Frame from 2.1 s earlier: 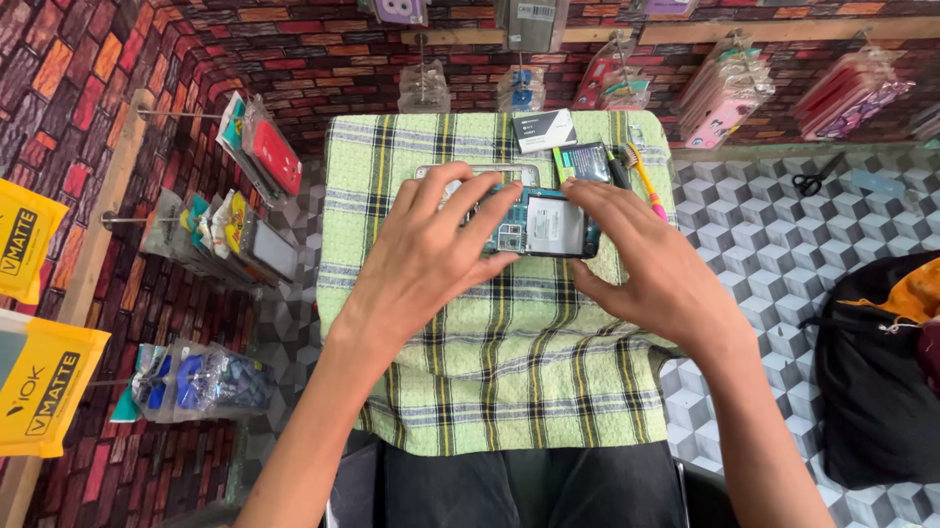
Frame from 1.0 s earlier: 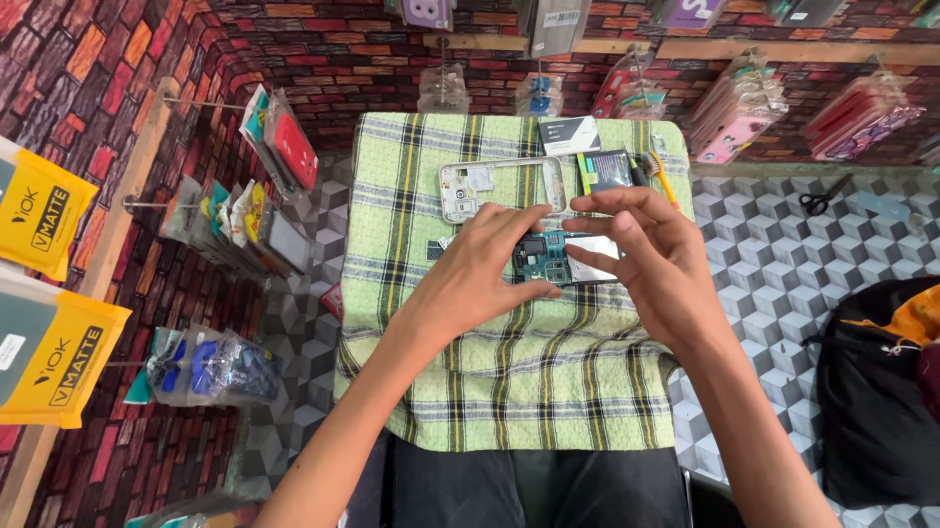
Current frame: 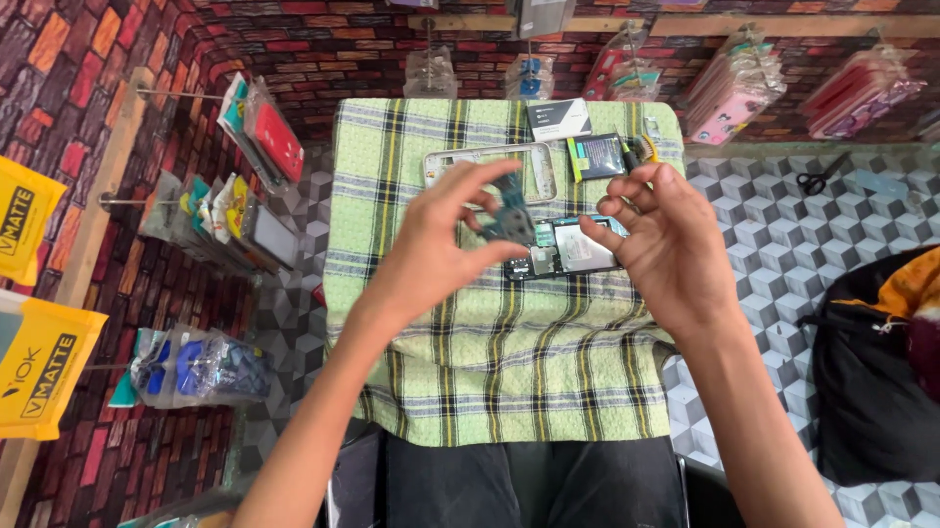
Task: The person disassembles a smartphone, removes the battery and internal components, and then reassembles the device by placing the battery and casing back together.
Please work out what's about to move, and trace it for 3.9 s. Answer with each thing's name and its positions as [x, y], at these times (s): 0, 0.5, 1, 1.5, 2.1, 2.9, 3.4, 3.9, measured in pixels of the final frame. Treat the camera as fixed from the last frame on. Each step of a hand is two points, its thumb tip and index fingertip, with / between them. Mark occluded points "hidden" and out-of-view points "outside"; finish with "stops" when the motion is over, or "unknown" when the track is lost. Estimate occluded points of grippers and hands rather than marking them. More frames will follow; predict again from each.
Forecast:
blue circuit board: [508, 214] [412, 156] [413, 161] [496, 207] [402, 151] [514, 195] [521, 198] [520, 200]
small plain metal shield: [419, 239] [419, 239] [419, 239] [417, 240] [415, 242] [548, 207] [538, 216] [534, 218]
small metal shield with cutout: [429, 233] [429, 233] [495, 229] [554, 225] hidden hidden hidden hidden
left hand: [526, 260]/[526, 170] [422, 184]/[395, 104] [391, 153]/[410, 124] [485, 217]/[492, 162] [387, 165]/[390, 113] [498, 204]/[491, 169] [513, 218]/[514, 176] [512, 219]/[514, 186]
right hand: [668, 174]/[641, 180] [513, 259]/[511, 250] [452, 244]/[442, 223] [563, 226]/[561, 208] [414, 261]/[415, 240] [560, 221]/[563, 199] [549, 229]/[552, 209] [533, 234]/[539, 202]

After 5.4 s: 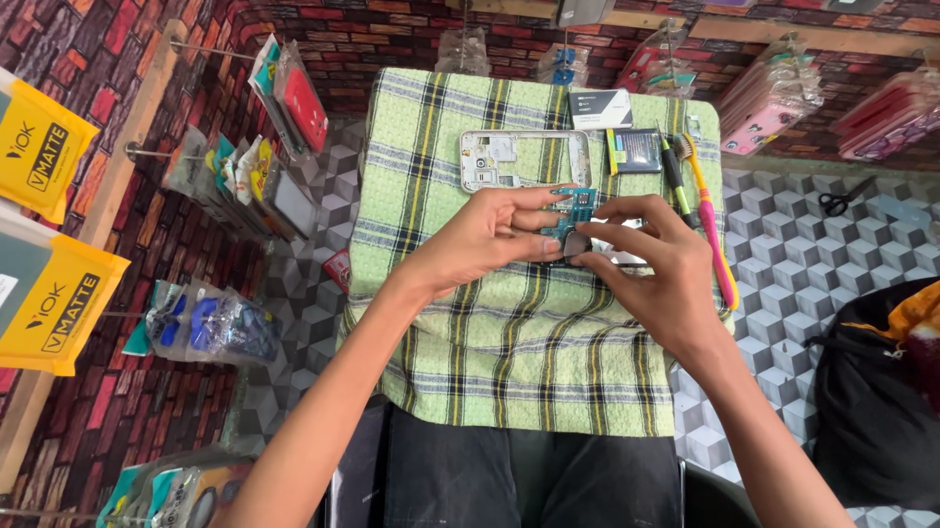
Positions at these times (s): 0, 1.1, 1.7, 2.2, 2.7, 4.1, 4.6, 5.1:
blue circuit board: [571, 217] [575, 215] [573, 223] [589, 235] [588, 232] [591, 227] [562, 264] [489, 186]
left hand: [557, 245]/[574, 191] [570, 237]/[578, 199] [573, 247]/[574, 212] [574, 255]/[577, 235] [570, 253]/[575, 234] [563, 203]/[577, 189] [551, 236]/[564, 210] [463, 169]/[481, 149]
right hand: [583, 258]/[582, 227] [581, 259]/[582, 228] [598, 256]/[604, 222] [588, 256]/[594, 250] [594, 250]/[595, 244] [608, 243]/[608, 241] [591, 269]/[585, 259] [534, 261]/[526, 243]

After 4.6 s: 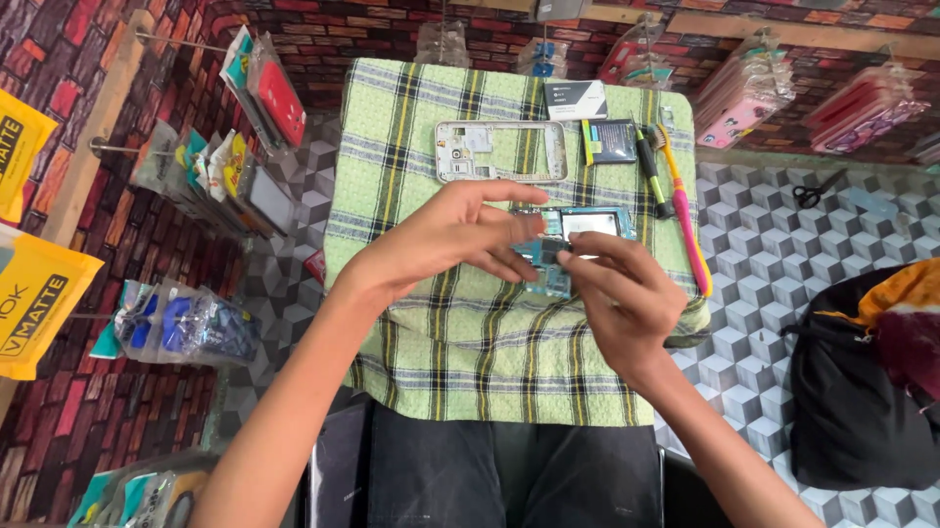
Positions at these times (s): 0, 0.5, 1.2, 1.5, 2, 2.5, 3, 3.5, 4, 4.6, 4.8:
blue circuit board: [545, 258] [470, 179] [440, 172] [439, 178] [430, 182] [479, 177] [522, 201] stops
small metal shield with cutout: hidden [489, 228] [475, 227] [484, 220] [501, 208] [517, 196] [527, 195] stops
left hand: [533, 229]/[546, 203] [443, 163]/[461, 142] [419, 154]/[435, 127] [426, 172]/[446, 147] [435, 173]/[435, 130] [463, 178]/[468, 144] [507, 202]/[528, 167] [508, 198]/[532, 165] [508, 199]/[530, 164] [514, 212]/[531, 168] [516, 214]/[532, 169]
right hand: [574, 262]/[567, 252] [517, 256]/[509, 237] [476, 248]/[466, 202] [492, 243]/[456, 207] [480, 246]/[458, 215] [535, 194]/[532, 183] [548, 193]/[545, 181] stops

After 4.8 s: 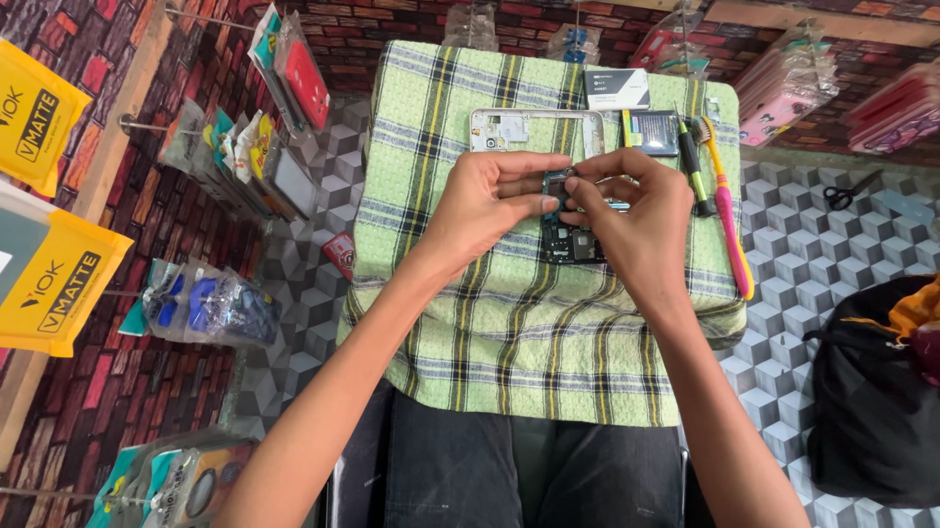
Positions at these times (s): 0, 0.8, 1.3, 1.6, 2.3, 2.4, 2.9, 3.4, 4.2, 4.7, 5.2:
blue circuit board: [558, 194] [556, 189] [564, 186] [564, 188] [562, 188] [560, 189] [569, 181] [566, 183] [579, 180] [575, 185] [576, 197]
small metal shield with cutout: [558, 185] [552, 179] [560, 184] [560, 186] [554, 184] [553, 184] [561, 174] [559, 170] [571, 169] hidden hidden
left hand: [548, 205]/[567, 159] [551, 195]/[567, 159] [547, 197]/[567, 157] [543, 198]/[567, 161] [553, 203]/[570, 164] [551, 201]/[569, 156] [556, 190]/[558, 152] [548, 185]/[551, 174] [561, 186]/[567, 153] [548, 156]/[566, 149] [567, 206]/[573, 182]
right hand: [578, 179]/[577, 172] [576, 184]/[571, 171] [586, 184]/[591, 161] [583, 184]/[589, 169] [576, 188]/[582, 176] [572, 191]/[580, 179] [580, 180]/[583, 173] [574, 186]/[577, 166] [580, 186]/[597, 152] [597, 201]/[599, 187] [625, 233]/[588, 201]

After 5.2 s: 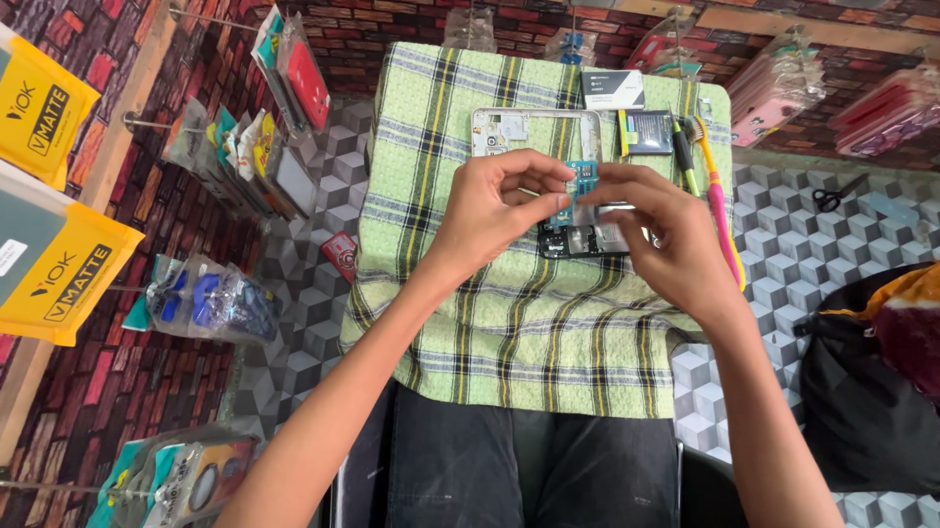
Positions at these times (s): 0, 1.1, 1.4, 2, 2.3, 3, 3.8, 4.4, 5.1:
black phone chassis with silver plate: [595, 233] [594, 228] [594, 229] [599, 225] [602, 225] [585, 219] [579, 231] [584, 242] [613, 171]
blue circuit board: [574, 194] [564, 227] [564, 230] [571, 227] [571, 225] [554, 220] [547, 223] [556, 229] [581, 158]
silver phone housing frame: [536, 136] [536, 136] [536, 136] [536, 136] [536, 136] [536, 136] [534, 140] [544, 176] [543, 186]
small metal shield with cutout: hidden [558, 214] [555, 217] hidden hidden hidden [541, 205] [549, 210] hidden
left hand: [565, 202]/[571, 179] [546, 159]/[555, 158] [550, 162]/[557, 160] [584, 211]/[587, 177] [590, 264]/[591, 188] [574, 265]/[564, 201] [519, 172]/[507, 111] [563, 239]/[561, 165] [520, 233]/[516, 126]
right hand: [621, 229]/[586, 197] [578, 265]/[572, 227] [579, 263]/[570, 202] [619, 251]/[614, 198] [674, 222]/[673, 195] [637, 236]/[638, 219] [613, 276]/[635, 213] [604, 238]/[608, 215] [629, 159]/[636, 147]

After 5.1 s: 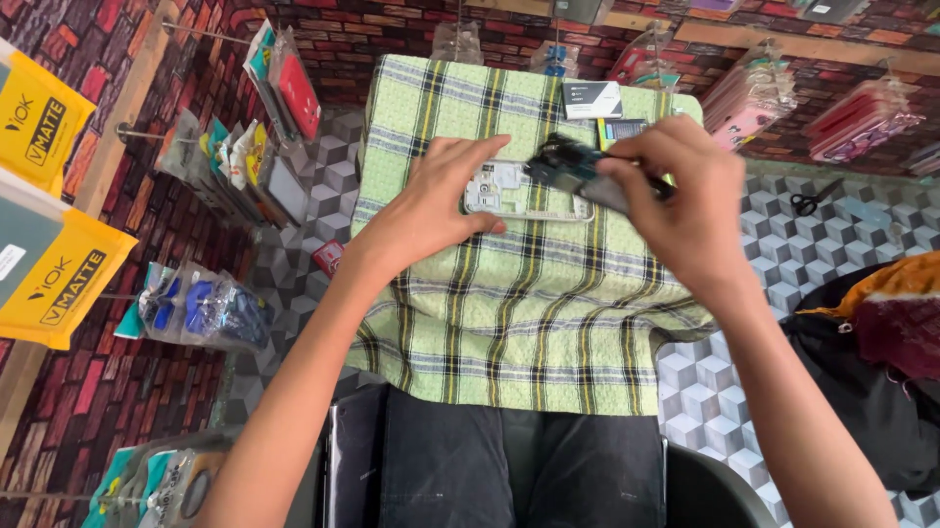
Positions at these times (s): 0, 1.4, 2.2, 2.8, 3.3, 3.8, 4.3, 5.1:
black phone chassis with silver plate: [595, 176] [529, 198] [553, 209] [557, 203] [547, 202] [542, 202] [550, 206] [558, 229]
silver phone housing frame: [529, 192] [528, 197] [558, 199] [562, 193] [546, 201] [542, 201] [554, 193] [552, 227]
left hand: [509, 238]/[503, 135] [494, 212]/[504, 154] [515, 202]/[525, 175] [516, 189]/[518, 169] [527, 228]/[520, 142] [525, 219]/[526, 159] [530, 214]/[529, 178] [560, 267]/[557, 201]
right hand: [609, 165]/[616, 154] [526, 242]/[517, 217] [593, 217]/[589, 192] [621, 210]/[612, 193] [613, 225]/[606, 199] [605, 228]/[603, 203] [613, 217]/[613, 197] [588, 270]/[636, 154]

